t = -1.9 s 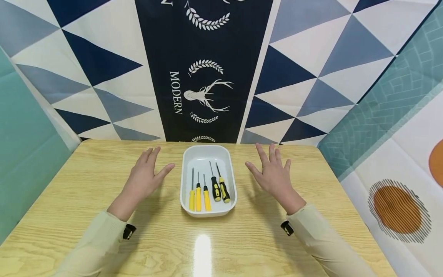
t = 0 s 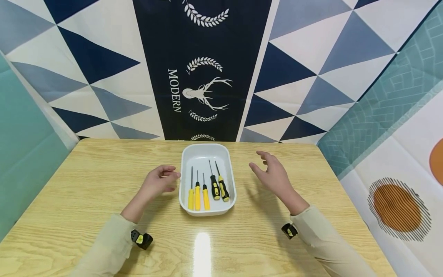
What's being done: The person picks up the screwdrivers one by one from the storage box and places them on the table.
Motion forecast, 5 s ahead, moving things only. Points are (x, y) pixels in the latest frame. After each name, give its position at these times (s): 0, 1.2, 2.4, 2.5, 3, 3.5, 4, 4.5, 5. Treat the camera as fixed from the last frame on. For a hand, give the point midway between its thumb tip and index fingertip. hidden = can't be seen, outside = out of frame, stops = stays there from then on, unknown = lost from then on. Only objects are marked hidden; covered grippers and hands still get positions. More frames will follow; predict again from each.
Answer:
right hand: (261, 157) (260, 162) (247, 171) (246, 171) (237, 175) (225, 182) (218, 185) (215, 188) (211, 192)

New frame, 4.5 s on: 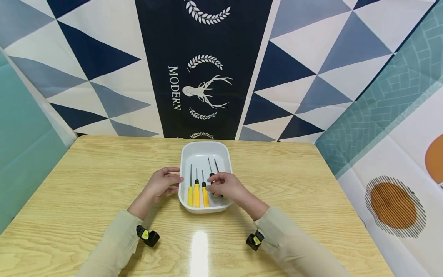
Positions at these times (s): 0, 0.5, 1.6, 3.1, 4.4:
right hand: (214, 186) (210, 189) (211, 195) (211, 199) (209, 186)

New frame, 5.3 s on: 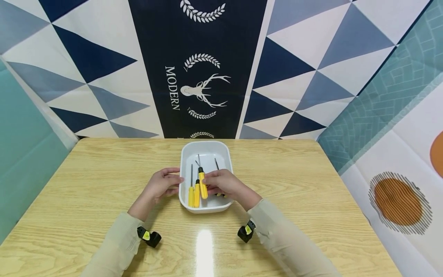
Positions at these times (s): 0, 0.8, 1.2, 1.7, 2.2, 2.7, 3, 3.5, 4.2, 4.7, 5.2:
yellow screwdriver with black collar: (202, 181) (208, 175) (210, 174) (215, 173) (222, 171) (230, 168) (237, 167) (245, 170) (250, 174) (252, 177) (253, 179)
right hand: (209, 180) (215, 175) (218, 174) (223, 172) (230, 170) (238, 167) (246, 167) (252, 170) (258, 174) (259, 177) (261, 178)

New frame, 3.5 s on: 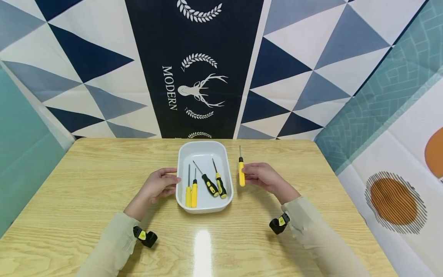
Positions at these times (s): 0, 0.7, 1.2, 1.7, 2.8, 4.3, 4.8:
yellow screwdriver with black collar: (242, 170) (247, 174) (250, 177) (251, 178) stops
right hand: (249, 169) (255, 174) (257, 176) (258, 178) (257, 179) (258, 171) (258, 167)

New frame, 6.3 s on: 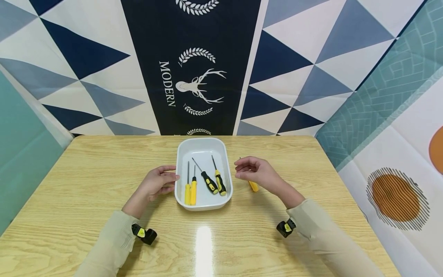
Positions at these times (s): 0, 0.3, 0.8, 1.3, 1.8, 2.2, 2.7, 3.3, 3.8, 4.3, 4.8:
right hand: (242, 170) (239, 171) (232, 174) (226, 177) (221, 179) (218, 179) (213, 182) (208, 181) (205, 184) (203, 188) (202, 189)

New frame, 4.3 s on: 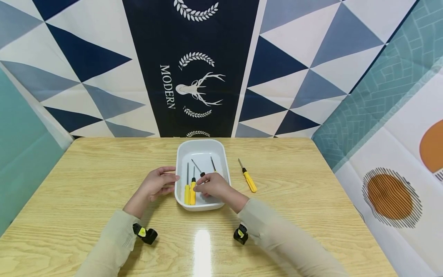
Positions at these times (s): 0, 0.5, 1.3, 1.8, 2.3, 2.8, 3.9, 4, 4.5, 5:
yellow screwdriver with black collar: (193, 189) (193, 189) (193, 188) (193, 188) (193, 188) (193, 189) (195, 185) (195, 183) (194, 179) (196, 178)

